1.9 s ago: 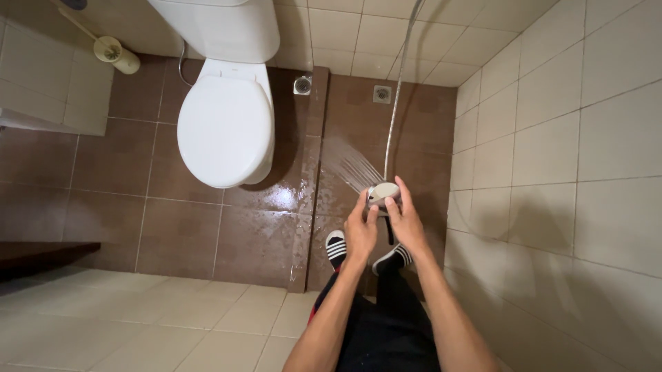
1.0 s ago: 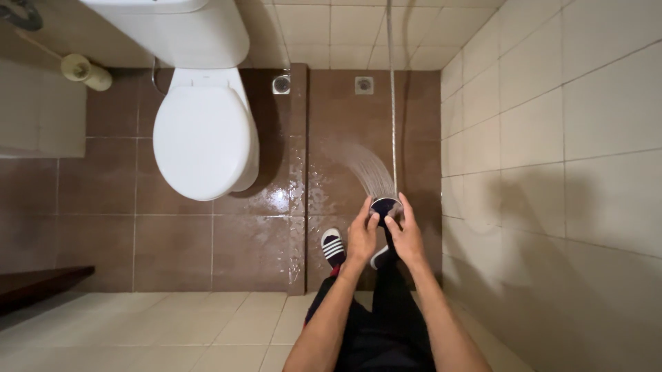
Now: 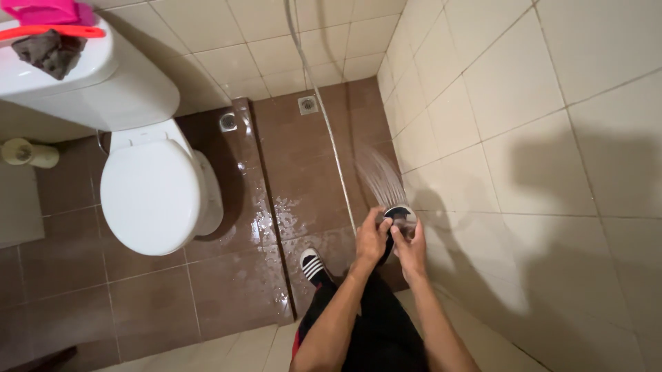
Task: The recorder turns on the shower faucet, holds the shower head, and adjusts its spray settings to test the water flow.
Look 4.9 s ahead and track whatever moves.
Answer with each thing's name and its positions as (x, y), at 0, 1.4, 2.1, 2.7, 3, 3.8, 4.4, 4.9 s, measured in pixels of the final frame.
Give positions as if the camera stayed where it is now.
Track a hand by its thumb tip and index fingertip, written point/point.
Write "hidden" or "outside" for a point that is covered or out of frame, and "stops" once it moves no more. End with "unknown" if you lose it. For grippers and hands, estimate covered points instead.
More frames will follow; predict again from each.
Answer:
chrome handheld shower head with hose: (399, 219) (451, 190) (446, 162) (433, 122) (440, 115) (445, 102) (455, 54) (483, 10)
left hand: (389, 220)/(383, 208) (440, 197)/(433, 180) (435, 168)/(430, 150) (419, 126)/(418, 106) (425, 116)/(427, 94) (427, 106)/(434, 84) (438, 62)/(439, 32) (465, 19)/outside
right hand: (393, 228)/(406, 215) (447, 199)/(461, 184) (440, 172)/(458, 154) (424, 130)/(447, 116) (430, 122)/(462, 113) (433, 110)/(472, 100) (446, 67)/(477, 49) (473, 24)/(503, 4)

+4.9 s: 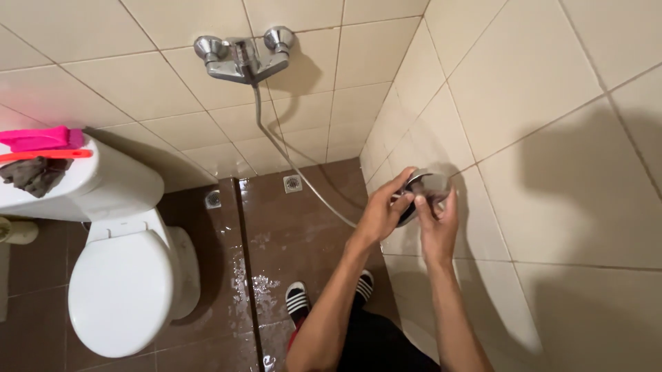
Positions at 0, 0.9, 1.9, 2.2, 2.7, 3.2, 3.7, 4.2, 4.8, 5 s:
chrome handheld shower head with hose: (427, 187) (476, 140) (401, 136) (378, 145) (348, 169) (347, 188) (363, 198) (387, 195) (409, 192) (411, 186)
left hand: (411, 196)/(412, 168) (452, 156)/(460, 123) (390, 161)/(377, 131) (367, 169)/(352, 138) (337, 189)/(320, 160) (335, 204)/(323, 178) (349, 212)/(340, 188) (372, 206)/(367, 188) (389, 201)/(390, 182) (390, 199)/(391, 176)
right hand: (419, 198)/(446, 177) (462, 155)/(491, 128) (400, 152)/(407, 123) (375, 160)/(386, 130) (344, 181)/(359, 154) (345, 199)/(356, 180) (361, 207)/(368, 200) (384, 204)/(399, 190) (405, 201)/(413, 193) (407, 196)/(427, 180)

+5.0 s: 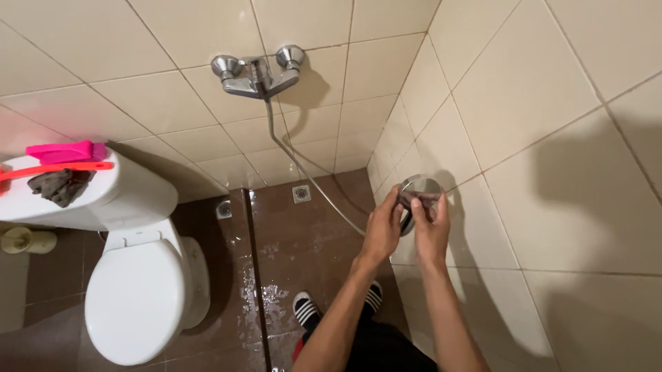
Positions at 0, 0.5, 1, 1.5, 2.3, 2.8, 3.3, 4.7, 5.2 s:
chrome handheld shower head with hose: (420, 192) (432, 187) (439, 179) (392, 184) (340, 192) (336, 191) (306, 186) (227, 94) (196, 81)
left hand: (400, 205)/(400, 182) (413, 205)/(415, 178) (419, 197)/(418, 167) (375, 204)/(368, 176) (328, 214)/(318, 186) (319, 219)/(308, 183) (292, 216)/(279, 179) (250, 119)/(194, 97) (219, 107)/(166, 85)
right hand: (415, 202)/(435, 186) (426, 197)/(454, 190) (431, 191)/(460, 176) (386, 196)/(405, 173) (328, 210)/(359, 180) (323, 207)/(360, 178) (288, 209)/(325, 169) (283, 105)/(273, 87) (248, 73)/(239, 47)

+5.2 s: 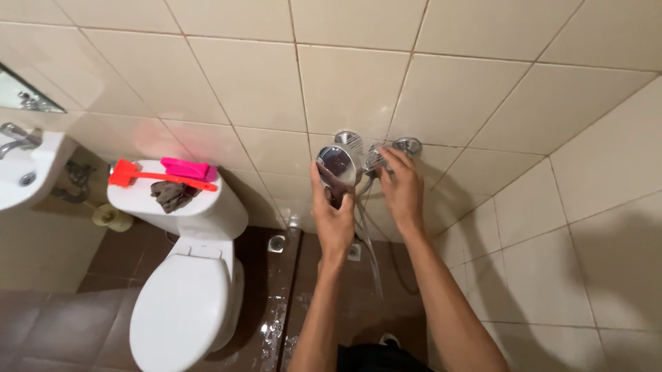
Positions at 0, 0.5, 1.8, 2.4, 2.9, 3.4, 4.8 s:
chrome handheld shower head with hose: (337, 166) (324, 162) (426, 175) (523, 191) (574, 215) (605, 235) (425, 225)
left hand: (349, 192)/(311, 163) (334, 187)/(299, 156) (425, 206)/(404, 164) (514, 217)/(491, 182) (554, 242)/(545, 203) (583, 258)/(582, 217) (423, 247)/(403, 215)
right hand: (381, 167)/(381, 146) (374, 154)/(373, 145) (434, 202)/(433, 183) (524, 216)/(519, 205) (569, 237)/(565, 224) (597, 256)/(604, 234) (426, 234)/(429, 219)

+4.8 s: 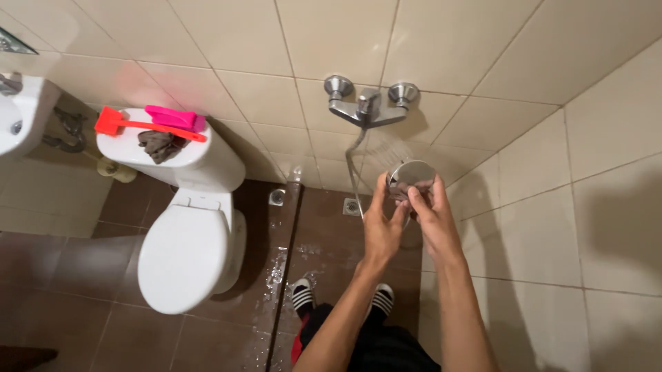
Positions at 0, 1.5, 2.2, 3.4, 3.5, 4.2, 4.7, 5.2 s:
chrome handheld shower head with hose: (412, 180) (336, 204) (279, 177) (299, 203) (298, 203) (296, 204) (285, 192) (291, 181)
left hand: (406, 203)/(388, 169) (326, 221)/(320, 193) (274, 198)/(261, 169) (287, 219)/(281, 196) (286, 220)/(278, 198) (284, 218)/(276, 196) (266, 212)/(259, 185) (270, 202)/(262, 171)
right hand: (412, 189)/(417, 174) (333, 211)/(341, 208) (280, 182)/(283, 180) (303, 207)/(304, 206) (302, 208)/(302, 207) (297, 210)/(305, 202) (283, 204)/(295, 193) (286, 196)/(301, 178)

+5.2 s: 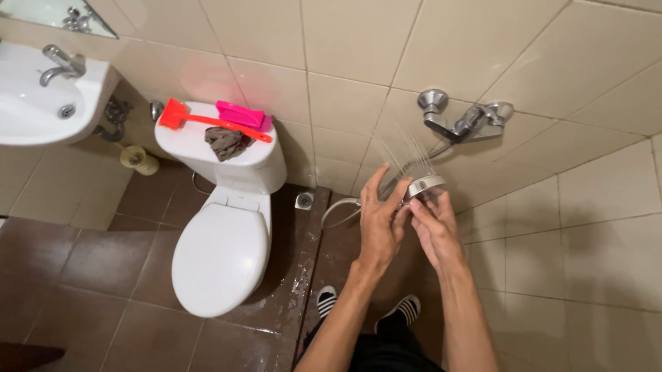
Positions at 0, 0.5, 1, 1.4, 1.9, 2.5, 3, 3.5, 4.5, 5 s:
chrome handheld shower head with hose: (426, 189) (471, 189) (474, 190) (462, 190) (446, 189) (418, 177) (435, 152) (503, 118) (510, 77) (528, 86)
left hand: (404, 209)/(409, 178) (448, 207)/(458, 175) (452, 208)/(460, 176) (439, 208)/(443, 177) (431, 208)/(427, 179) (417, 206)/(393, 166) (430, 178)/(411, 146) (484, 150)/(496, 103) (484, 121)/(491, 64) (504, 118)/(512, 60)
right hand: (416, 204)/(422, 186) (461, 202)/(468, 190) (465, 203)/(473, 190) (452, 202)/(460, 191) (440, 200)/(443, 192) (420, 184)/(428, 160) (438, 160)/(441, 124) (483, 146)/(488, 112) (491, 110)/(503, 65) (506, 111)/(520, 88)

